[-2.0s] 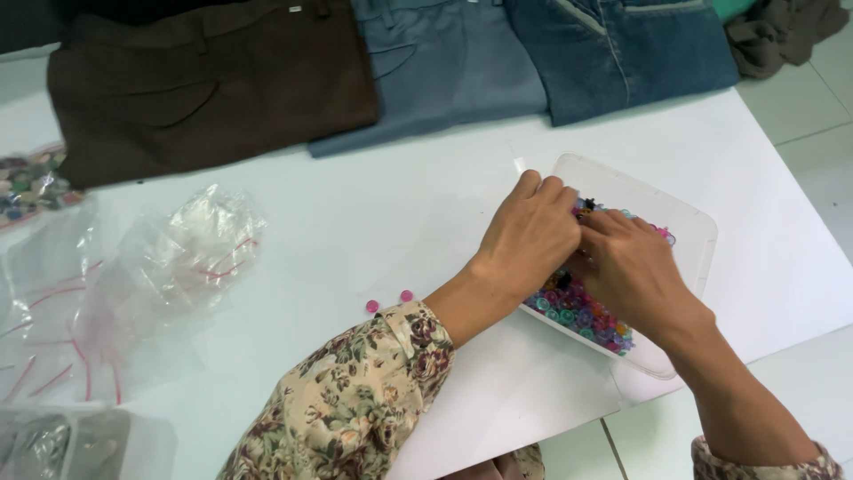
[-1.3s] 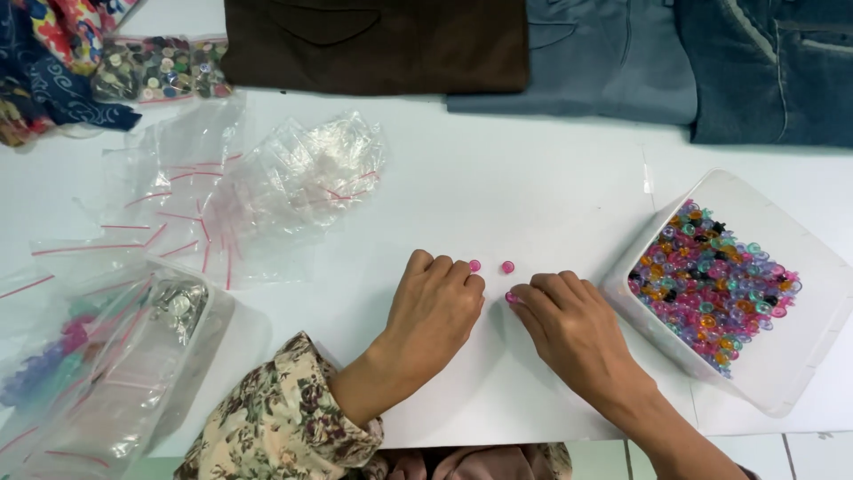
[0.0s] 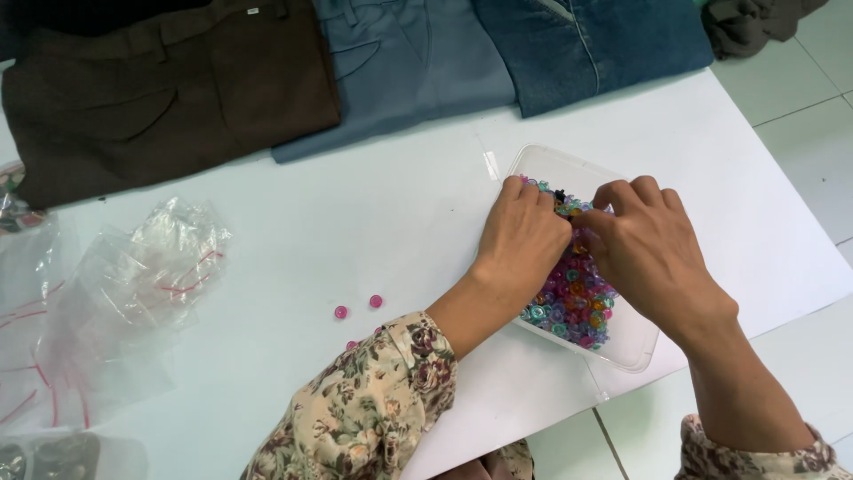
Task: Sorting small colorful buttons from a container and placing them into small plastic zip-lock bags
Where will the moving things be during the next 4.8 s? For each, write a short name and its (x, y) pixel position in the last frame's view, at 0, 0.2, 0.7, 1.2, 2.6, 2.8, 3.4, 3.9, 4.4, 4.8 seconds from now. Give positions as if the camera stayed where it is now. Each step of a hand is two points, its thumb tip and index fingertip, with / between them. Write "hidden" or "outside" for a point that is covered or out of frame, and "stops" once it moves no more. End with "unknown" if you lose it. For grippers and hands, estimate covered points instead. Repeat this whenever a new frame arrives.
pink round button: hidden hidden hidden (418, 365) hidden hidden hidden (403, 357) stops
left hand: (544, 232)/(542, 245) (541, 230)/(539, 247) (506, 241)/(510, 248) (354, 385)/(348, 384) (562, 282)/(558, 286) (564, 283)/(560, 284) (419, 278)/(409, 283) (335, 286)/(328, 287) (366, 280)/(356, 273) (529, 266)/(539, 285)
right hand: (594, 231)/(576, 226) (590, 232)/(583, 238) (570, 250)/(574, 225) (406, 373)/(400, 362) (590, 287)/(599, 300) (595, 284)/(596, 292) (506, 307)/(509, 292) (376, 275)/(380, 271) (391, 303)/(388, 285) (593, 268)/(577, 248)

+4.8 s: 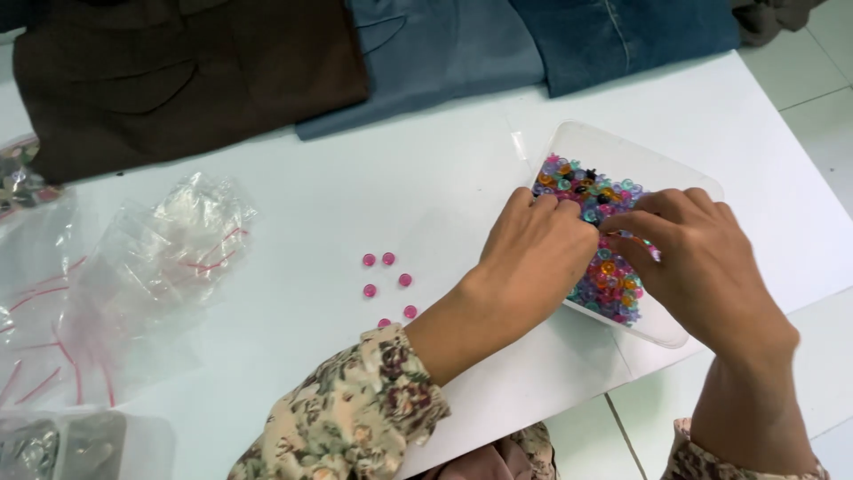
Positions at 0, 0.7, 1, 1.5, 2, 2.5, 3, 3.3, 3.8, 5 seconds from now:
small clear zip-lock bag: hidden hidden hidden hidden hidden (167, 378) (175, 396) (192, 377) (278, 239) (313, 286)
left hand: (558, 243)/(568, 262) (573, 235)/(579, 248) (558, 236)/(571, 259) (418, 394)/(400, 397) (359, 388)/(348, 380) (191, 414)/(195, 407) (197, 425)/(220, 409) (163, 373)/(213, 312) (294, 233)/(296, 229) (351, 304)/(329, 249)
right hand: (623, 245)/(607, 225) (614, 253)/(621, 261) (614, 236)/(608, 219) (448, 370)/(436, 364) (412, 360)/(398, 350) (217, 350)/(197, 345) (188, 357)/(192, 360) (255, 404)/(230, 404) (357, 256)/(332, 244) (349, 291)/(334, 288)

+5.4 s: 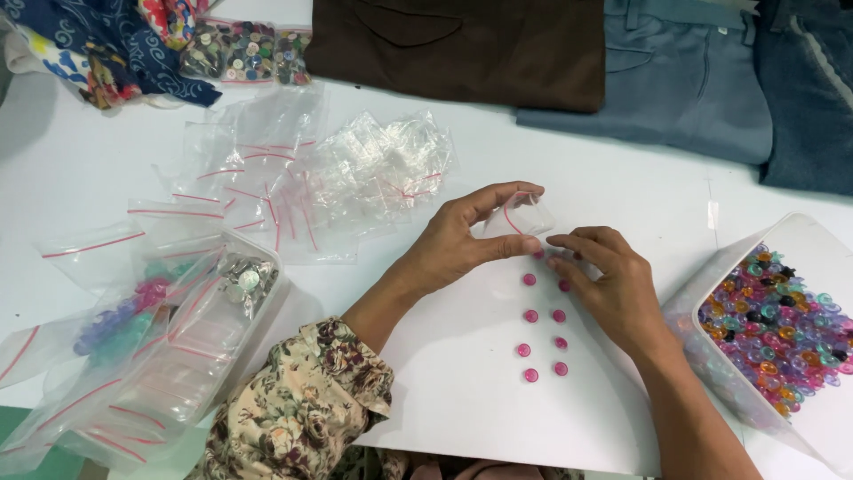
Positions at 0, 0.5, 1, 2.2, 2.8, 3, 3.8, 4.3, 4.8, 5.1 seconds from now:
pink round button: (530, 316) (530, 316) (530, 316) (530, 316) (530, 316) (530, 316) (556, 276) (586, 269) hidden hidden
pink round button: (558, 316) (558, 316) (558, 316) (558, 316) (558, 316) (558, 316) (568, 279) (601, 273) hidden hidden
pink round button: (561, 343) (561, 343) (561, 343) (561, 343) (561, 343) (561, 343) (561, 343) (561, 343) (561, 343) (577, 324)
pink round button: (537, 253) (564, 243) (593, 253) hidden hidden hidden hidden hidden hidden hidden
small clear zip-lock bag: (522, 217) (527, 231) (536, 251) (538, 258) (538, 258) (522, 223) (517, 221) (535, 258) (518, 218) (507, 203)
left hand: (540, 251)/(539, 187) (547, 268)/(547, 200) (558, 292)/(561, 221) (559, 296)/(569, 232) (559, 297)/(568, 232) (540, 256)/(544, 194) (540, 255)/(544, 190) (558, 299)/(568, 232) (536, 249)/(541, 192) (522, 232)/(526, 173)
right hand: (555, 263)/(556, 242) (565, 252)/(568, 234) (584, 255)/(587, 233) (581, 266)/(589, 254) (580, 274)/(591, 251) (584, 266)/(583, 250) (556, 285)/(551, 268) (577, 276)/(581, 250) (570, 339)/(554, 315) (525, 350)/(513, 350)

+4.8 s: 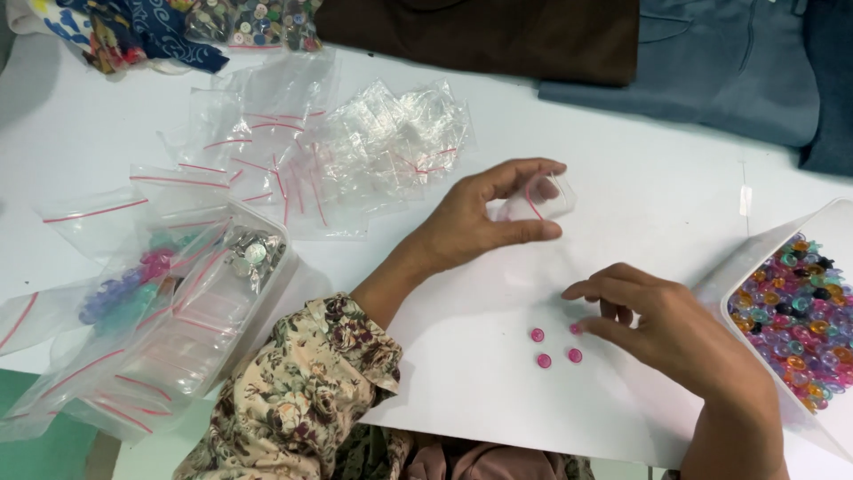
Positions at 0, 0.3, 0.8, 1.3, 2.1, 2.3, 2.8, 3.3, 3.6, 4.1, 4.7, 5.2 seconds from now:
pink round button: (537, 335) (535, 333) (616, 268) hidden hidden hidden hidden hidden hidden hidden hidden hidden
pink round button: (576, 329) (595, 310) (630, 274) hidden hidden hidden hidden hidden hidden hidden hidden hidden
pink round button: (544, 360) (544, 360) (544, 360) (544, 360) (607, 246) (586, 214) hidden hidden hidden hidden hidden hidden
pink round button: (574, 355) (574, 355) (574, 355) (574, 355) (618, 248) (597, 217) hidden hidden hidden hidden hidden hidden
small clear zip-lock bag: (536, 201) (524, 185) (558, 250) (553, 229) (541, 215) (538, 217) (543, 222) (531, 220) (595, 182) (597, 184) (605, 186) (605, 195)
left hand: (554, 234)/(561, 174) (540, 217)/(545, 153) (578, 292)/(593, 221) (569, 264)/(583, 205) (555, 246)/(572, 189) (555, 251)/(573, 193) (553, 233)/(582, 197) (517, 177)/(569, 192) (571, 245)/(580, 210) (571, 238)/(570, 217) (567, 249)/(564, 231) (569, 253)/(563, 237)
right hand: (584, 329)/(568, 305) (536, 339)/(523, 339) (608, 277)/(609, 260) (617, 283)/(612, 267) (604, 261)/(595, 239) (584, 227)/(575, 200) (595, 212)/(593, 183) (533, 249)/(538, 233) (591, 204)/(591, 210) (577, 209)/(583, 212) (571, 215)/(574, 210) (577, 208)/(577, 212)

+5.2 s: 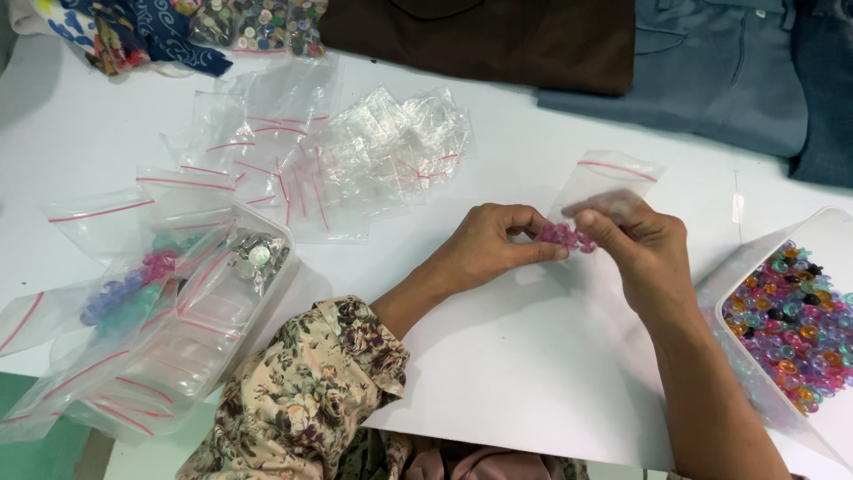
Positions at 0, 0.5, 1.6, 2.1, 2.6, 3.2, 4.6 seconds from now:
small clear zip-lock bag: (600, 201) (591, 186) (597, 197) (608, 192) (601, 176) (572, 186) (578, 200)
left hand: (564, 257)/(558, 241) (563, 231)/(565, 228) (556, 232)/(561, 220) (562, 239)/(572, 229) (560, 227)/(564, 222) (557, 213)/(555, 213) (551, 222)/(549, 226)
right hand: (573, 213)/(572, 217) (578, 219)/(579, 228) (577, 217)/(589, 221) (580, 224)/(589, 214) (583, 217)/(583, 213) (572, 215)/(568, 210) (576, 213)/(580, 221)

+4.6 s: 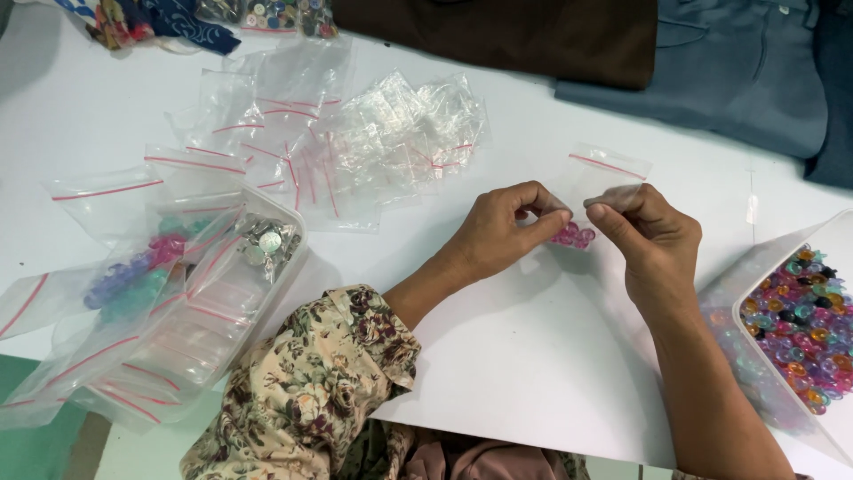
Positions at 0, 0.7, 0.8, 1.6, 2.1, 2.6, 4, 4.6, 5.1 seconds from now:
small clear zip-lock bag: (594, 195) (594, 206) (596, 206) (573, 228) (558, 222) hidden hidden hidden hidden
left hand: (566, 217)/(563, 220) (578, 221)/(567, 224) (578, 221)/(567, 224) (579, 217)/(579, 207) (564, 211)/(565, 203) outside (802, 419)/(828, 420) (743, 303)/(757, 306) (735, 300)/(739, 298)

